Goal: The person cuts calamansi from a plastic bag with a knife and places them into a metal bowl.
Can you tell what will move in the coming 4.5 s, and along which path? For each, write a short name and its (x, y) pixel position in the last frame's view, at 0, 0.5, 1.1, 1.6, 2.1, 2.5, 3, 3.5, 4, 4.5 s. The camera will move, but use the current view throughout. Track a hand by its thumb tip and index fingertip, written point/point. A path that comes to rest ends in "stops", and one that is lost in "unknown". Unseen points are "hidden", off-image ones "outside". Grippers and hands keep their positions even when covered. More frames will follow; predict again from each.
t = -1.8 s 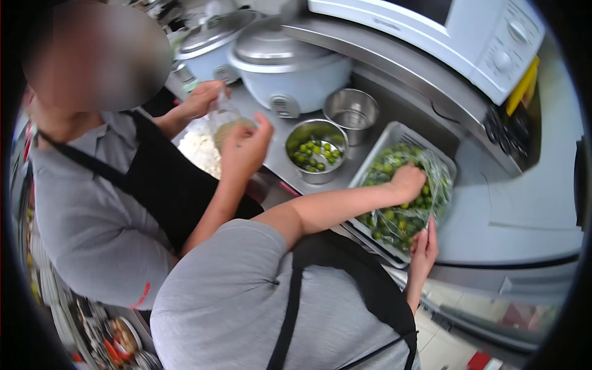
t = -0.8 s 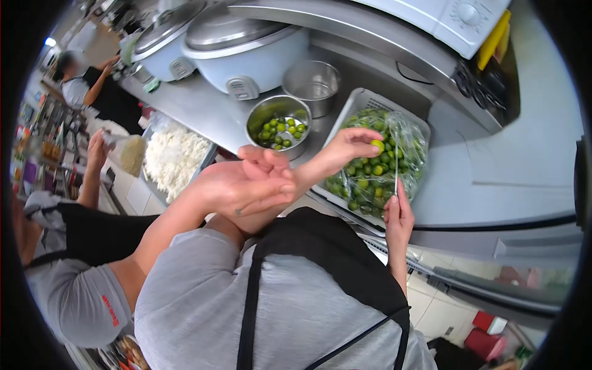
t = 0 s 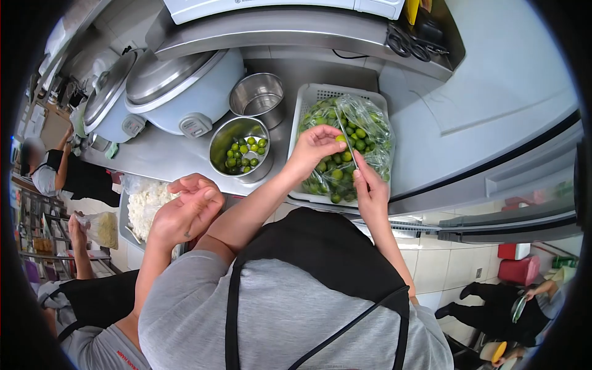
small steel knife: (352, 153) (353, 151) (347, 159) (349, 32) (288, 94) (285, 102) (283, 111) (330, 104) (334, 106) (324, 59)
yellow-green calamansi: (340, 141) (334, 136) (322, 125) hidden hidden hidden hidden hidden hidden hidden
left hand: (342, 145)/(341, 135) (335, 143)/(333, 130) (314, 125)/(322, 118) (252, 144)/(242, 123) (250, 141)/(245, 125) (249, 139)/(245, 124) (248, 140)/(244, 127) (254, 148)/(252, 135) stops
right hand: (356, 173)/(357, 154) (359, 175)/(360, 156) (354, 184)/(353, 167) (350, 68)/(354, 34) (321, 113)/(311, 78) (307, 134)/(296, 96) (288, 133)/(285, 115) (336, 105)/(311, 107) (333, 114)/(338, 94) (328, 87)/(320, 54)

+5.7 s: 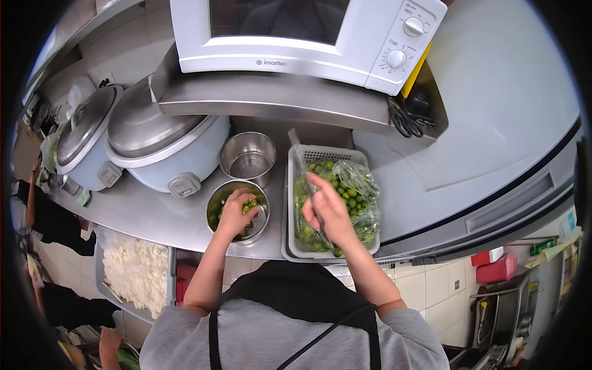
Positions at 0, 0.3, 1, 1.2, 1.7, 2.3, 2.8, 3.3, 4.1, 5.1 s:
small steel knife: (309, 185) (306, 128) (346, 175) (359, 114) (309, 159) (365, 219) (376, 223) (365, 222) (351, 215) (357, 220)
right hand: (309, 196)/(301, 178) (312, 119)/(282, 133) (355, 176)/(329, 167) (358, 142)/(368, 116) (319, 184)/(312, 160) (362, 240)/(367, 220) (376, 241)/(376, 222) (366, 237)/(364, 216) (351, 227)/(352, 208) (355, 233)/(356, 215)

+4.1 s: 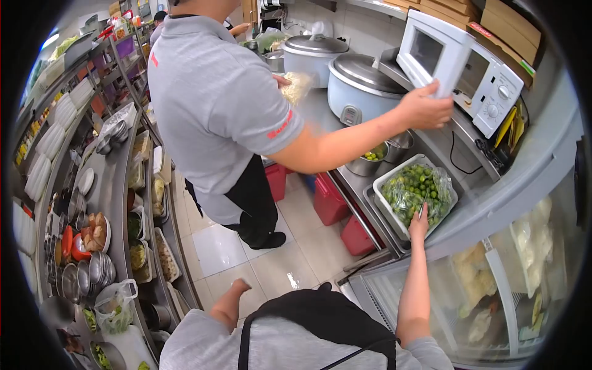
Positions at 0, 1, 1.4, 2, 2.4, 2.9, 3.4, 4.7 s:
left hand: (251, 289)/(244, 287) (250, 299)/(242, 298) (264, 292)/(257, 293) (264, 285)/(258, 284) (343, 253)/(342, 246) (418, 190)/(418, 184) (430, 164)/(429, 162) (423, 170)/(428, 171)

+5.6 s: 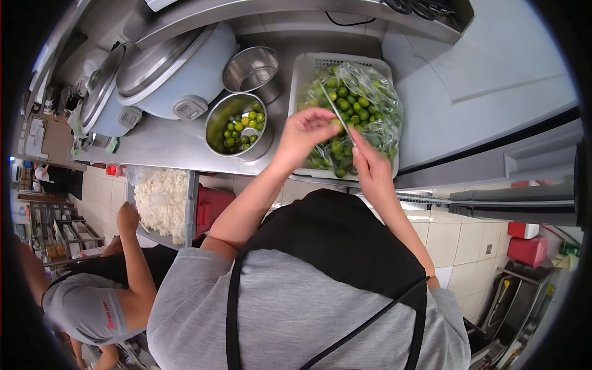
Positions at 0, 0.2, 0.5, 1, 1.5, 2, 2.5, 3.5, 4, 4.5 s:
small steel knife: (346, 128) (351, 127) (348, 137) (354, 128) (373, 122) (351, 126) (350, 119) (366, 131) (356, 133) (345, 138)
green calamansi: (335, 124) (333, 115) (325, 107) (255, 99) hidden hidden hidden hidden hidden hidden
yellow-green calamansi: hidden hidden hidden hidden (351, 123) (329, 95) (340, 105) hidden hidden hidden
green calamansi: hidden hidden hidden hidden hidden hidden hidden (331, 100) (319, 100) (319, 104)
left hand: (334, 130)/(335, 118) (333, 122)/(333, 109) (328, 114)/(327, 102) (259, 100)/(252, 89) (343, 125)/(351, 111) (327, 102)/(328, 86) (338, 110)/(336, 97) (331, 107)/(335, 89) (314, 102)/(320, 88) (320, 106)/(320, 96)
right hand: (356, 149)/(353, 129) (362, 152)/(358, 134) (359, 161)/(355, 140) (358, 155)/(355, 137) (376, 144)/(376, 123) (361, 154)/(358, 133) (358, 144)/(355, 123) (374, 159)/(373, 138) (363, 159)/(362, 138) (355, 162)/(352, 141)

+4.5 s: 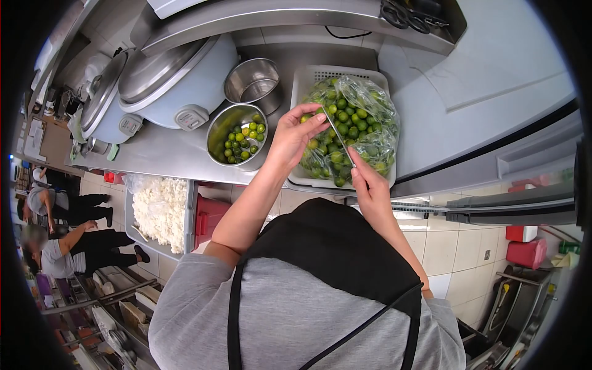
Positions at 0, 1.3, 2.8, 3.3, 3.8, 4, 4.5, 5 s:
small steel knife: (345, 147) (366, 139) (348, 140) (344, 138) (381, 134) (381, 134) (375, 136) (360, 140)
green calamansi: hidden hidden hidden hidden hidden hidden (353, 147) (336, 110)
left hand: (321, 117)/(321, 107) (259, 114)/(255, 102) (324, 115)/(320, 101) (312, 109)/(314, 101) (350, 135)/(346, 131) (355, 129)/(350, 126) (352, 147)/(352, 140) (331, 113)/(335, 100)
right hand: (355, 170)/(352, 150) (371, 162)/(369, 145) (359, 164)/(356, 144) (353, 158)/(348, 138) (386, 158)/(385, 139) (387, 160)/(386, 141) (378, 161)/(378, 142) (366, 163)/(364, 144)

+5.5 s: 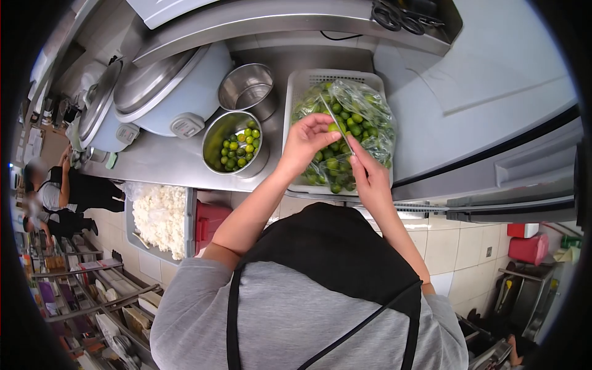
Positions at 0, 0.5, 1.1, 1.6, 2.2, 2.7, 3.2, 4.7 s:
small steel knife: (346, 139) (357, 147) (374, 144) (353, 151) (347, 155) (355, 140) (347, 144) (348, 148)
dark green calamansi: hidden hidden hidden (328, 125) (324, 124) (338, 137) (336, 132) hidden
left hand: (335, 133)/(333, 120) (267, 112)/(263, 98) (341, 126)/(339, 119) (322, 130)/(327, 117) (322, 129)/(323, 116) (340, 146)/(338, 132) (336, 136)/(336, 125) (325, 122)/(322, 110)
right hand: (352, 159)/(351, 141) (364, 168)/(362, 150) (378, 164)/(378, 146) (360, 174)/(360, 154) (356, 179)/(354, 158) (361, 160)/(360, 142) (355, 164)/(353, 146) (356, 170)/(353, 153)

